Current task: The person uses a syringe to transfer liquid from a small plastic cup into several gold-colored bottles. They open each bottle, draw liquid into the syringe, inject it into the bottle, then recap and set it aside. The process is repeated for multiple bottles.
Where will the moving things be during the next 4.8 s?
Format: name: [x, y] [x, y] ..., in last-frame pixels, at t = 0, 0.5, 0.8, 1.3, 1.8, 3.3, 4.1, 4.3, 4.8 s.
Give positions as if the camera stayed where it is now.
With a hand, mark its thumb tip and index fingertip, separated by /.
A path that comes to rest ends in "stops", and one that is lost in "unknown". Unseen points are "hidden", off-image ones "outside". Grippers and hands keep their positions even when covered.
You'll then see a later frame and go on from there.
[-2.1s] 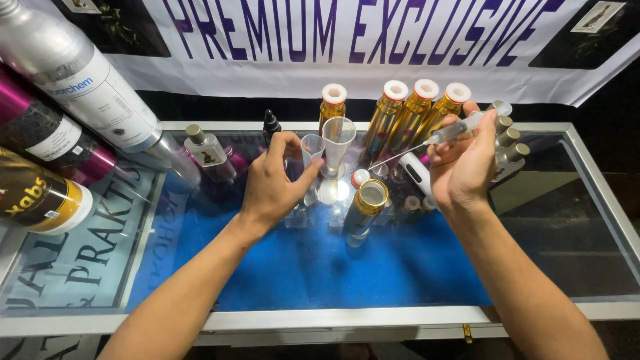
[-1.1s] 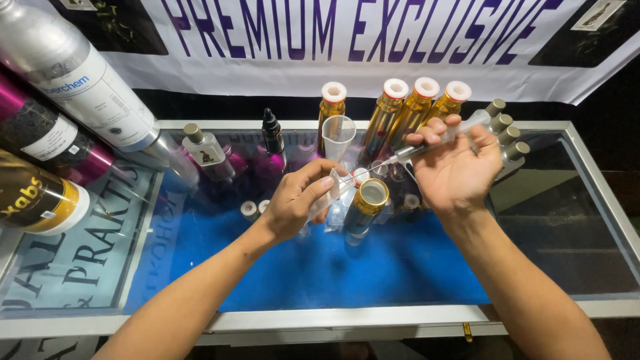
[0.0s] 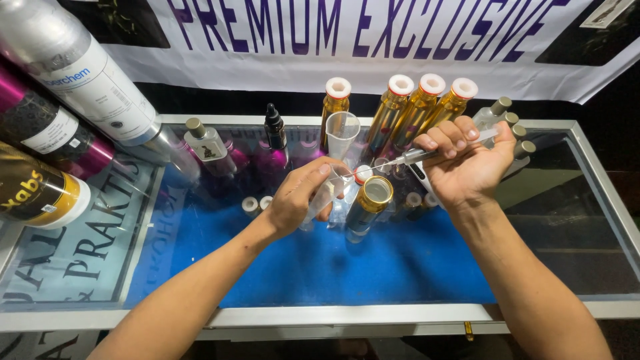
clear syringe with long needle: [438, 149] [440, 149] [440, 148] [440, 147] [441, 146] [443, 145] [444, 145] [444, 144] [443, 136]
small clear conical measuring cup: [322, 196] [324, 193] [324, 193] [324, 191] [325, 192] [325, 193] [325, 194] [325, 194] [317, 180]
left hand: [324, 168]/[347, 173] [323, 167]/[349, 170] [323, 168]/[348, 172] [323, 166]/[348, 169] [324, 167]/[349, 171] [324, 167]/[348, 171] [326, 169]/[350, 173] [325, 169]/[349, 174] [329, 178]/[337, 163]
right hand: [499, 123]/[476, 139] [500, 123]/[479, 139] [501, 125]/[480, 139] [496, 123]/[481, 138] [495, 125]/[481, 137] [491, 126]/[483, 137] [488, 124]/[482, 135] [487, 124]/[483, 134] [506, 118]/[477, 124]

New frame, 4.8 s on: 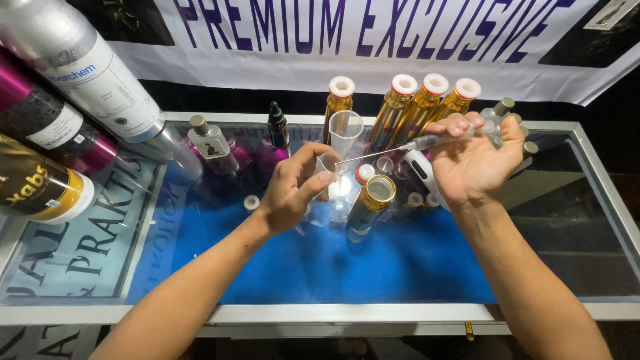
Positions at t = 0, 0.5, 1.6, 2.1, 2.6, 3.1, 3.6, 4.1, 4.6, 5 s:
clear syringe with long needle: [446, 136] [448, 135] [443, 144] [444, 142] [450, 136] [450, 137] [451, 136] [454, 135] stops
small clear conical measuring cup: [320, 178] [301, 160] [321, 193] [322, 193] [303, 162] [304, 160] [301, 153] stops
open gold bottle: [371, 203] [371, 203] [371, 203] [371, 203] [371, 203] [371, 203] [371, 203] [371, 203] [335, 202] [335, 203]
left hand: [332, 176]/[341, 162] [307, 154]/[309, 140] [333, 184]/[351, 175] [332, 185]/[349, 175] [309, 157]/[307, 141] [311, 171]/[293, 160] [307, 173]/[279, 187] [368, 222]/[381, 185] [338, 199]/[333, 202] [338, 200]/[333, 203]
right hand: [510, 119]/[480, 124] [511, 118]/[482, 125] [493, 121]/[480, 132] [488, 121]/[479, 131] [492, 120]/[487, 130] [495, 117]/[489, 129] [497, 116]/[489, 128] [500, 115]/[493, 125] [508, 113]/[500, 124] [505, 115]/[493, 118]

